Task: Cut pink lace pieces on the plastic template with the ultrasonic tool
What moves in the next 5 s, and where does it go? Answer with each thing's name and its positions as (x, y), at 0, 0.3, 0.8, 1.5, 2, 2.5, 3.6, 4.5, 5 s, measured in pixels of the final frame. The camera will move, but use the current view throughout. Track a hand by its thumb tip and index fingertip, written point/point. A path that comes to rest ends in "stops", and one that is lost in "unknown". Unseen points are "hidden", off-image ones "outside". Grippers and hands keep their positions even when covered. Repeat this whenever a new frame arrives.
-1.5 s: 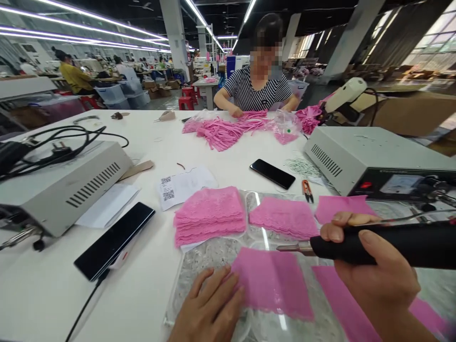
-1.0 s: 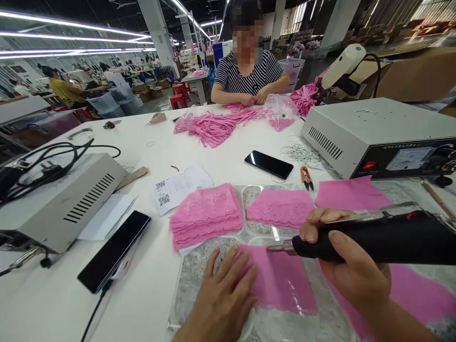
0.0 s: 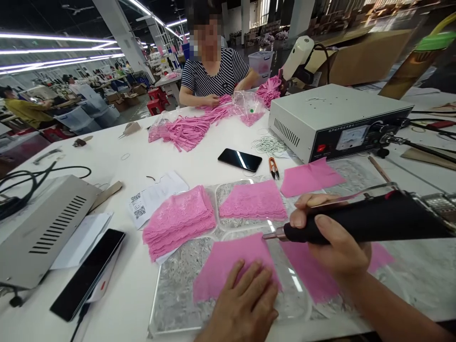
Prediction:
black ultrasonic hand tool: (367, 220) (370, 217) (360, 216) (368, 221) (368, 223) (375, 239) (303, 226) (279, 226) (277, 228)
left hand: (275, 306)/(277, 285) (278, 308)/(277, 284) (281, 314)/(276, 285) (282, 315)/(277, 287) (282, 315)/(277, 287) (280, 315)/(279, 289) (231, 292)/(231, 272) stops
right hand: (318, 214)/(313, 207) (319, 209)/(316, 203) (313, 210)/(311, 205) (331, 219)/(326, 217) (319, 222)/(318, 220) (337, 236)/(331, 235) (276, 220)/(276, 217) (257, 222)/(259, 218) (252, 223)/(255, 223)

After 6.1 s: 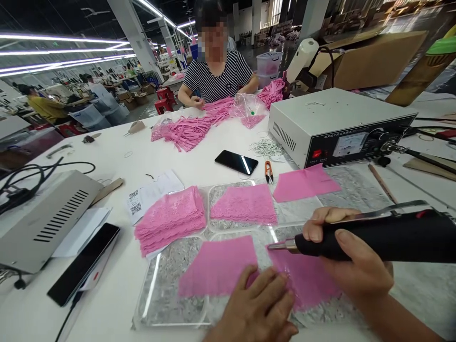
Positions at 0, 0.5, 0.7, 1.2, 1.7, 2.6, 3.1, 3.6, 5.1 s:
black ultrasonic hand tool: (374, 239) (379, 237) (389, 244) (387, 248) (407, 265) (421, 247) (411, 239) (454, 244) outside
left hand: (302, 325)/(294, 295) (300, 331)/(292, 299) (303, 336)/(294, 305) (301, 335)/(292, 305) outside/(293, 313) (280, 291)/(281, 267) (282, 290)/(282, 266) (279, 287)/(280, 265) (271, 284)/(278, 265)
right hand: (337, 229)/(333, 224) (338, 228)/(335, 225) (360, 239)/(349, 237) (346, 240)/(341, 238) (377, 257)/(367, 258) (382, 231)/(382, 226) (368, 227)/(370, 229) (416, 226)/(415, 224) (427, 218)/(423, 219)

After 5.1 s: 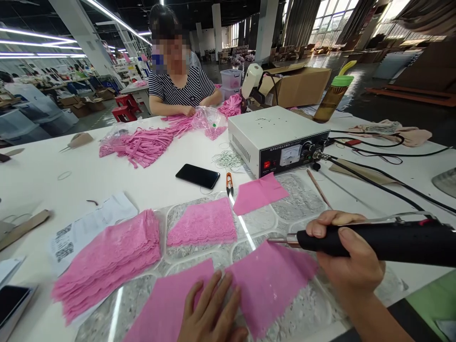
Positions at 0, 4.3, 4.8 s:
pink layered lace and mesh panel: (272, 283) (266, 267) (266, 294)
left hand: (233, 315)/(238, 291) (329, 312)/(308, 298) (280, 255)/(280, 256)

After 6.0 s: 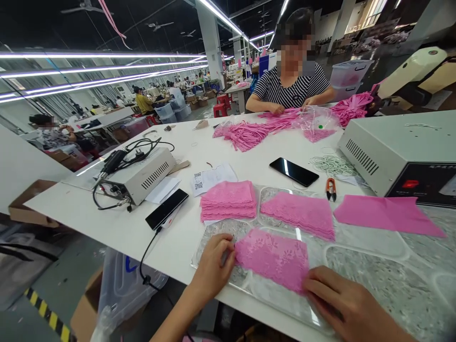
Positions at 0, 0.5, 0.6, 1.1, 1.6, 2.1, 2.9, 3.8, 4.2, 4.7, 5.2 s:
pink layered lace and mesh panel: (273, 252) (270, 250) (265, 236) (225, 196) hidden hidden hidden hidden hidden hidden hidden
pink layered lace and mesh panel: (272, 257) (271, 246) (266, 232) (226, 194) stops
pink lace piece: hidden hidden hidden hidden (291, 205) (296, 206) (281, 235) (280, 249) stops
left hand: (231, 252)/(233, 255) (233, 244)/(234, 248) (228, 221)/(229, 226) (204, 195)/(204, 197) (278, 211)/(276, 205) (288, 217)/(280, 206) (251, 239)/(258, 241) (272, 214)/(269, 207) (270, 205)/(269, 208) (278, 200)/(278, 200) (293, 210)/(288, 207)
right hand: (313, 289)/(305, 295) (304, 253)/(307, 267) (295, 224)/(303, 237) (246, 193)/(249, 191) (297, 216)/(298, 220) (292, 210)/(302, 218) (309, 259)/(293, 261) (275, 211)/(278, 212) (276, 206)/(279, 210) (281, 195)/(282, 197) (289, 194)/(287, 197)

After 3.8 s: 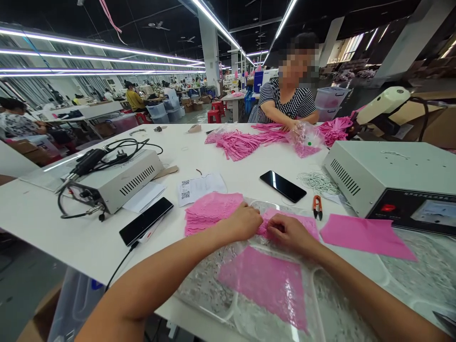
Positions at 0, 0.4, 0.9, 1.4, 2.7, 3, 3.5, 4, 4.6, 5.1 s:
pink lace piece: (285, 228) (285, 230) (290, 233) (291, 232) (400, 333) (399, 341) (394, 336) stops
left hand: (261, 230)/(258, 223) (259, 221)/(258, 224) (268, 217)/(268, 217) (282, 229)/(278, 225) (340, 311)/(359, 304) outside/(369, 335) (338, 238)/(334, 228) unknown
right hand: (264, 228)/(267, 229) (266, 223)/(268, 227) (271, 212)/(272, 213) (279, 212)/(277, 214) outside outside (389, 270)/(365, 256) (359, 243)/(352, 238) (341, 230)/(344, 230) (342, 236)/(345, 239)

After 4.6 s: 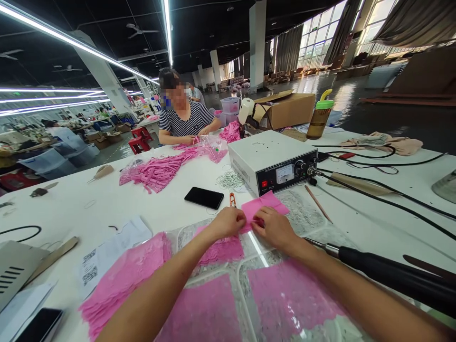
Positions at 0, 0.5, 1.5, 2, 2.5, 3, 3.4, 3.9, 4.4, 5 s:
plain pink mesh piece: (262, 209) (263, 211) (189, 317) (186, 332) (187, 330) (190, 334) (189, 339) outside stops
plain pink mesh piece: hidden hidden hidden hidden hidden hidden hidden (204, 319) (283, 286) (290, 282)
left hand: (250, 223)/(248, 217) (250, 215)/(248, 209) (163, 338)/outside outside outside outside outside (196, 310)/(202, 313) (270, 326)/(269, 300) (276, 338)/(282, 335)
right hand: (252, 221)/(254, 219) (251, 228)/(255, 228) (227, 310)/(225, 325) (223, 337)/outside outside (228, 341)/outside outside (200, 322)/(204, 318) (303, 270)/(306, 278) (331, 285)/(335, 296)

